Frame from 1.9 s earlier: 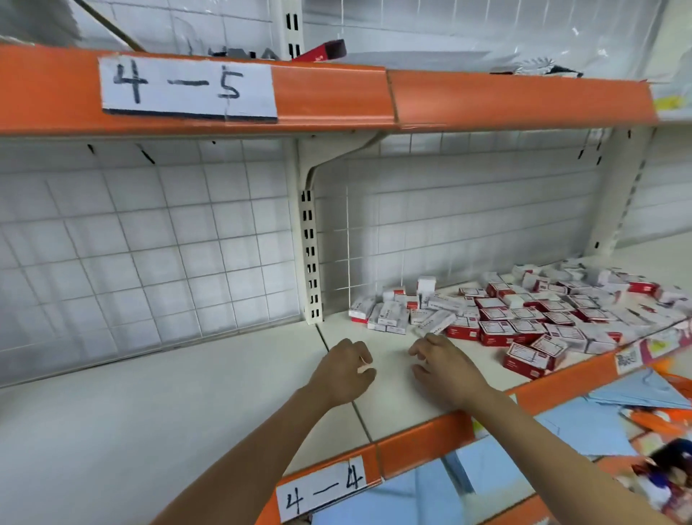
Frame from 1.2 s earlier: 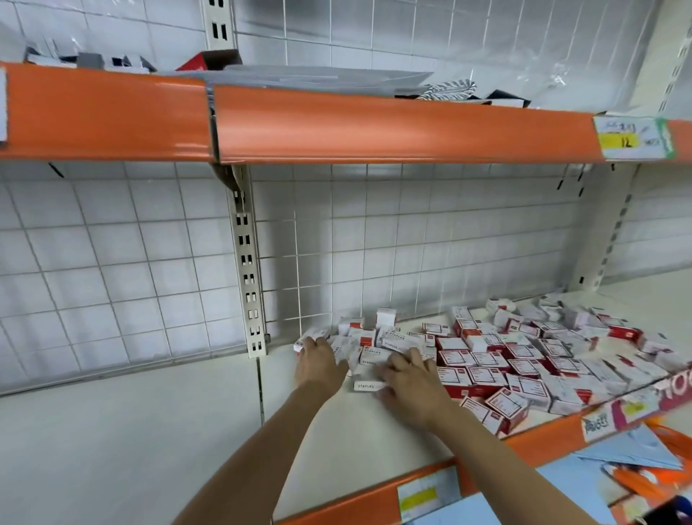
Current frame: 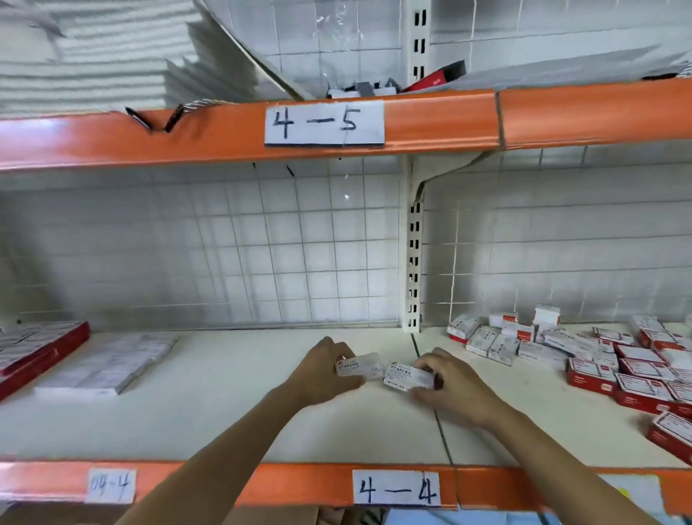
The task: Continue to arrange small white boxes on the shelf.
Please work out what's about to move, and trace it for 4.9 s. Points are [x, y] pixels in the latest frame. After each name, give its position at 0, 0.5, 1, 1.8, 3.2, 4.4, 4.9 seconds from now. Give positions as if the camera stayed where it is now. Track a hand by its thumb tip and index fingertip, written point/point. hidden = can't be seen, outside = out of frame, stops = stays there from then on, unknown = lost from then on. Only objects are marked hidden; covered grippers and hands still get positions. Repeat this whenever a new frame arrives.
white staples box: [359, 367] [174, 402] [49, 421] [40, 397] hidden hidden hidden
white staples box: [409, 378] [231, 397] [116, 421] [79, 397] hidden hidden hidden
white staples box: [482, 340] [482, 340] [482, 340] [482, 340] [482, 340] [454, 370] [449, 367]
white staples box: [504, 347] [504, 347] [504, 347] [504, 347] [504, 347] [495, 375] [493, 386]
left hand: [362, 376]/[352, 361] [176, 411]/[174, 393] [56, 426]/[62, 398] [51, 400]/[46, 379] [423, 366]/[421, 362] [446, 373]/[454, 349] [460, 383]/[456, 348]
right hand: [406, 390]/[406, 373] [228, 408]/[231, 388] [114, 427]/[127, 400] [79, 399]/[94, 384] [460, 384]/[459, 370] [517, 382]/[495, 377] [506, 390]/[488, 368]

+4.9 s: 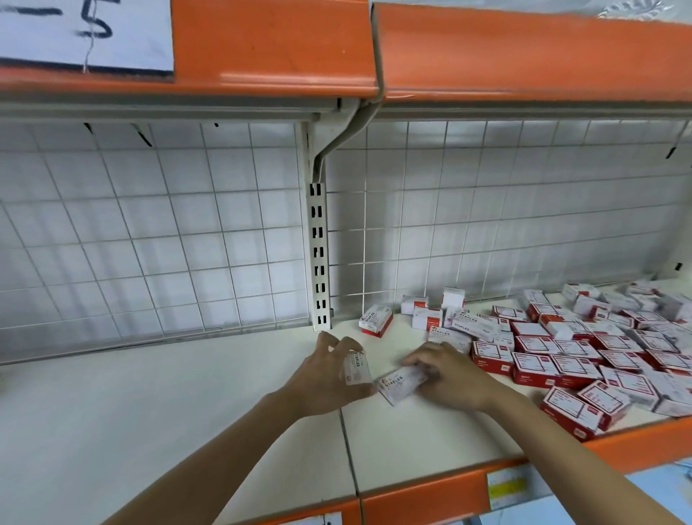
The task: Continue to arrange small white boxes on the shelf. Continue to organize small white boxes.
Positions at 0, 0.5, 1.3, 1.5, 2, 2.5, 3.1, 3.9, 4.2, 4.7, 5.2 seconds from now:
white staples box: [357, 368] [337, 377] [117, 390] [25, 407] outside outside outside stops
white staples box: [401, 383] [389, 382] [176, 387] [92, 402] outside outside outside stops
left hand: [368, 385]/[364, 346] [338, 385]/[340, 361] [126, 402]/[121, 379] [30, 416]/[29, 396] outside outside outside [148, 376]/[160, 371] [266, 359]/[273, 352] [393, 359]/[396, 348] [445, 347]/[448, 322]
right hand: [414, 384]/[397, 363] [399, 397]/[399, 378] [190, 397]/[193, 375] [107, 411]/[115, 390] outside outside outside [196, 377]/[196, 358] [307, 374]/[306, 357] [434, 365]/[433, 347] [484, 334]/[493, 307]

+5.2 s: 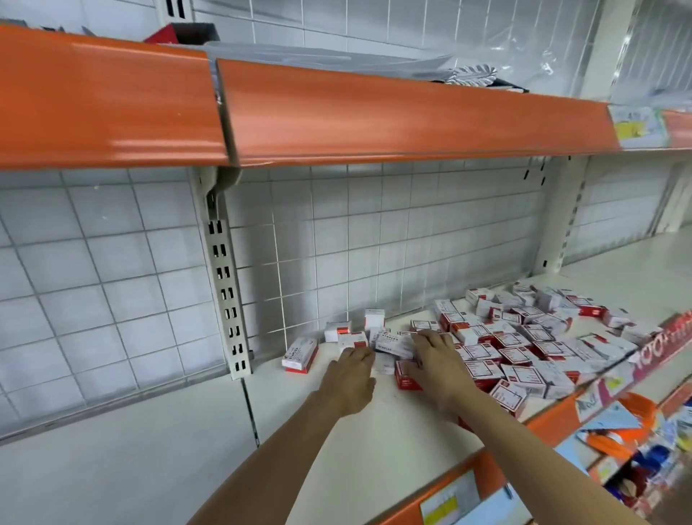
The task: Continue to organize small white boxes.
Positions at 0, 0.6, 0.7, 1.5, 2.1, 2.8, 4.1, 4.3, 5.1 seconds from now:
white staples box: [383, 363] [332, 376] [317, 379] [122, 446] outside outside outside stops
white staples box: [395, 344] [369, 359] [359, 363] [187, 421] outside outside outside stops
left hand: [372, 372]/[372, 345] [329, 387]/[323, 365] [313, 389]/[311, 361] [118, 460]/[131, 422] outside outside outside [108, 466]/[122, 449] [314, 361]/[307, 350]
right hand: [405, 352]/[411, 324] [374, 368]/[371, 341] [364, 371]/[359, 343] [198, 424]/[194, 387] outside outside [39, 490]/[41, 462] [166, 456]/[163, 429] [388, 381]/[388, 357]

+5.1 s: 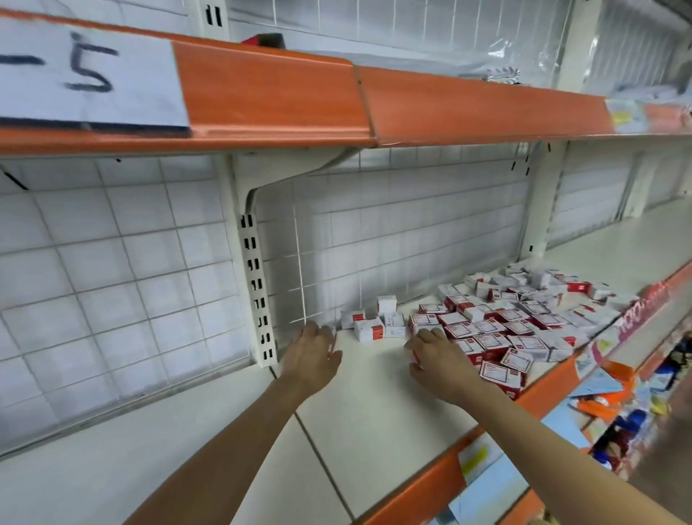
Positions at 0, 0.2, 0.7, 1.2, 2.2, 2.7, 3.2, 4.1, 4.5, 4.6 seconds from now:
red box with white label: [428, 354] [428, 354] [424, 356] [377, 368] [328, 378] [163, 430] outside [2, 488] outside outside
red box with white label: [456, 356] [456, 355] [457, 352] [447, 362] [381, 375] [226, 415] [57, 487] [20, 486] [4, 486] [4, 486]
left hand: [338, 345]/[330, 335] [375, 349]/[370, 335] [422, 367]/[414, 348] [371, 375]/[372, 358] [330, 387]/[323, 362] [159, 445]/[154, 413] outside [5, 480]/[16, 448] [194, 419]/[200, 402] [235, 409]/[239, 394]
right hand: [409, 357]/[405, 337] [433, 363]/[425, 340] [453, 356]/[445, 335] [441, 365]/[429, 333] [375, 390]/[372, 361] [216, 438]/[214, 400] [55, 505]/[60, 460] [82, 459]/[75, 436] [256, 409]/[239, 392] [293, 400]/[277, 383]

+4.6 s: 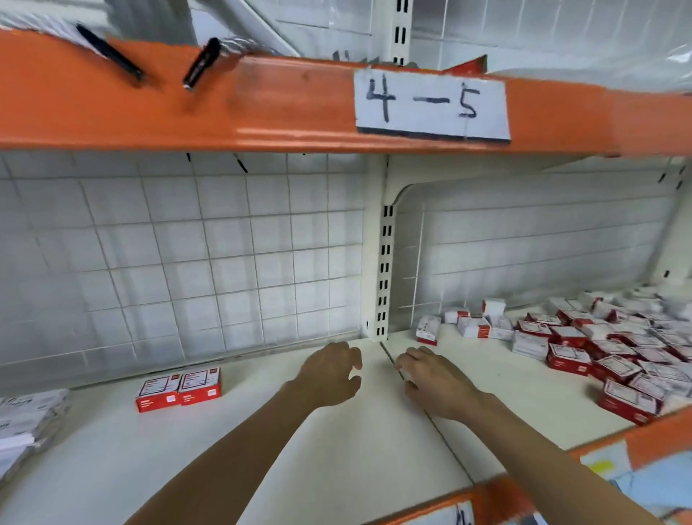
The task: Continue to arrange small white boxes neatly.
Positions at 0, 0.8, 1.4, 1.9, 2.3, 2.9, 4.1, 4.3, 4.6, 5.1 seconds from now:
flat red and white box: [428, 329] [430, 326] [428, 331] [432, 335] [439, 345] hidden hidden hidden [432, 344] [432, 344]
small white box with red patch: [456, 316] [456, 316] [456, 316] [456, 316] [456, 316] [464, 321] [439, 337] [407, 345] [337, 370] [283, 390]
small white box with red patch: [474, 327] [474, 327] [470, 329] [468, 343] [479, 347] [501, 350] [482, 342] [449, 350] [384, 388] [341, 398]
left hand: [359, 369]/[360, 357] [435, 333]/[418, 315] [426, 337]/[410, 322] [431, 342]/[418, 330] [437, 322]/[435, 316] [474, 332]/[462, 323] [436, 349]/[438, 325] [409, 359]/[402, 335] [345, 382]/[337, 353] [289, 404]/[283, 373]
right hand: [408, 373]/[392, 356] [503, 343]/[490, 325] [485, 330]/[466, 313] [480, 350]/[473, 326] [479, 347]/[481, 336] [502, 349]/[503, 340] [479, 356]/[473, 332] [442, 362]/[441, 345] [368, 404]/[371, 360] [341, 412]/[324, 382]

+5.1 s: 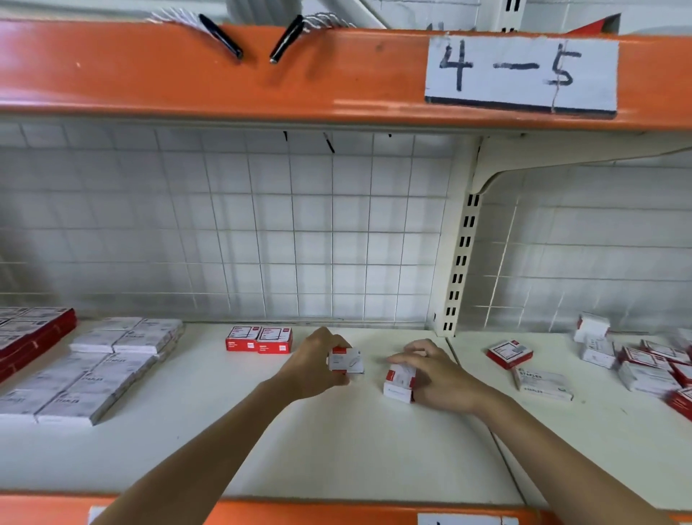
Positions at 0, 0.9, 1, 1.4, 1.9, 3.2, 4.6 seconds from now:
small white box with red patch: [346, 360] [277, 341] [289, 338] [312, 340] [307, 337] [328, 338] [328, 338]
small white box with red patch: [400, 382] [335, 358] [340, 355] [355, 343] [337, 338] [348, 338] [348, 338]
small white box: [599, 352] [599, 352] [599, 352] [599, 352] [599, 352] [599, 352] [570, 372]
small white box: [649, 379] [649, 379] [649, 379] [649, 379] [649, 379] [649, 379] [607, 398]
left hand: [350, 375]/[348, 345] [285, 354]/[281, 327] [297, 350]/[293, 321] [315, 344]/[314, 320] [316, 343]/[315, 320] [601, 367]/[590, 346] [571, 382]/[571, 358]
right hand: [398, 395]/[385, 363] [340, 362]/[344, 342] [345, 359]/[348, 338] [358, 349]/[364, 327] [346, 341]/[347, 319] [678, 400]/[676, 373] [613, 403]/[596, 367]

